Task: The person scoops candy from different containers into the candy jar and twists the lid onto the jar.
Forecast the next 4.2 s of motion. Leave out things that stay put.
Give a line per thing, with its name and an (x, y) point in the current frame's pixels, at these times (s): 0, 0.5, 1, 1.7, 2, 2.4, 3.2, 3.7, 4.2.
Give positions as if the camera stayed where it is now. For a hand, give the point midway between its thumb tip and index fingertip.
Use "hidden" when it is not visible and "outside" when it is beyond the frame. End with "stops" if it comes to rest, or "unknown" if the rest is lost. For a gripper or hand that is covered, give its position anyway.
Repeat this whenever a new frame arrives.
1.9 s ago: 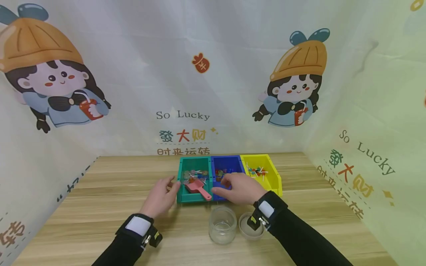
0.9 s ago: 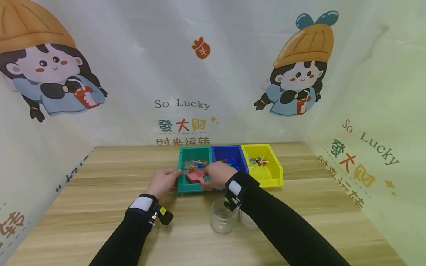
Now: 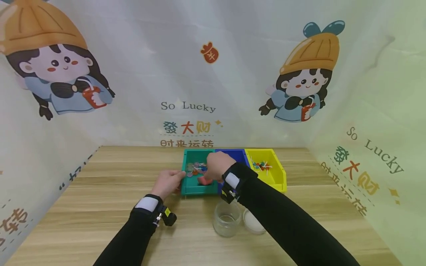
pink plastic scoop: (205, 180) (201, 176) (199, 177) (193, 170) (191, 170) (192, 169) (197, 161) (200, 159) (204, 157)
right hand: (204, 173) (205, 173) (204, 173) (197, 173) (191, 168) (191, 167) (198, 171) (202, 169) (205, 171)

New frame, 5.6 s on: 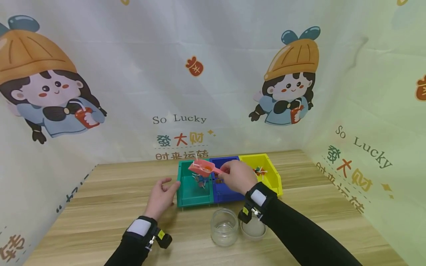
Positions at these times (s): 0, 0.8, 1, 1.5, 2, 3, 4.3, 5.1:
pink plastic scoop: (205, 168) (217, 175) (222, 178) (231, 184) (239, 190) (251, 196) (249, 205) (246, 209)
scoopful of small lollipops with white sticks: (203, 167) (216, 174) (219, 176) (229, 183) (238, 189) (250, 195) (247, 204) (244, 210)
left hand: (173, 177) (187, 184) (193, 190) (206, 206) (216, 214) stops
right hand: (214, 172) (228, 177) (232, 179) (241, 184) (248, 189) (260, 193) (258, 198) (253, 198)

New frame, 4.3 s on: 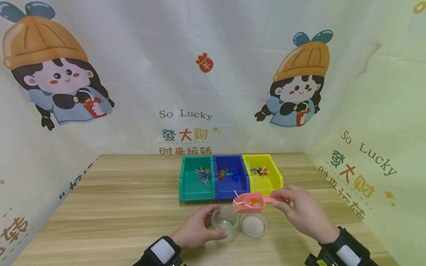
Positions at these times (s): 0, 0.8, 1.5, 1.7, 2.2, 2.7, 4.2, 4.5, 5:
pink plastic scoop: (252, 203) (248, 207) (246, 205) (246, 204) (246, 204) (247, 204) (247, 194) (247, 189) (250, 180)
scoopful of small lollipops with white sticks: (249, 202) (245, 208) (245, 206) (235, 209) (223, 222) stops
left hand: (219, 213) (219, 213) (220, 214) (219, 214) (220, 214) (220, 214) (208, 195) (204, 186) (191, 173)
right hand: (261, 197) (256, 197) (253, 193) (252, 192) (253, 193) (253, 194) (256, 188) (256, 183) (258, 178)

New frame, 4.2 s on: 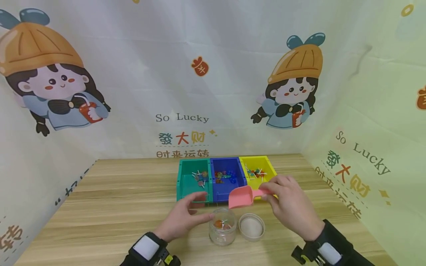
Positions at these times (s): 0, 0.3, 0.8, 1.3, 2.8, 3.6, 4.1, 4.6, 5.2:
pink plastic scoop: (244, 196) (244, 191) (247, 182) (248, 177) (235, 186) (231, 183) (227, 178) (222, 178) (222, 177)
left hand: (206, 198) (201, 189) (188, 176) (176, 171) (177, 175) stops
right hand: (253, 189) (253, 185) (255, 180) (253, 177) (234, 183) (230, 181) (226, 177) (223, 179) (222, 180)

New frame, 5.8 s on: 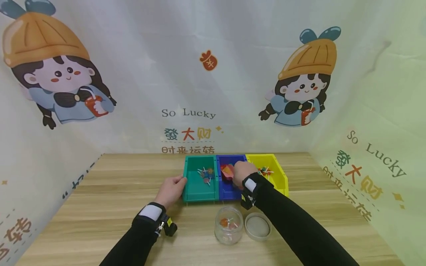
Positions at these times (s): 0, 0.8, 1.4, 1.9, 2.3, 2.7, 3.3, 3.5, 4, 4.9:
pink plastic scoop: (228, 172) (230, 166) (232, 164) (238, 162) (240, 164) (242, 167) (249, 169) (250, 172) (255, 176) (252, 193)
scoopful of orange and yellow candies: (228, 171) (229, 166) (231, 164) (236, 162) (238, 163) (240, 166) (248, 170) (248, 172) (252, 176) (249, 195)
left hand: (183, 173) (184, 174) (184, 173) (180, 172) (181, 168) (187, 170) (199, 185) (205, 192) (216, 209) (224, 213)
right hand: (230, 179) (230, 178) (233, 177) (240, 174) (244, 175) (248, 175) (257, 177) (258, 179) (263, 181) (262, 191)

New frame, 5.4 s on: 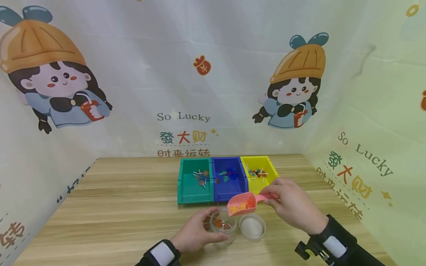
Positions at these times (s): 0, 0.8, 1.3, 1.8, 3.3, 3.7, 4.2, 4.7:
pink plastic scoop: (245, 203) (242, 205) (242, 205) (243, 206) (243, 190) (248, 174) (259, 168) (264, 167)
scoopful of orange and yellow candies: (241, 207) (236, 212) (221, 225) stops
left hand: (219, 214) (219, 215) (218, 216) (219, 216) (208, 189) (198, 175) (183, 169) (175, 171)
right hand: (254, 195) (247, 194) (248, 192) (248, 194) (252, 186) (256, 177) (262, 171) (267, 171)

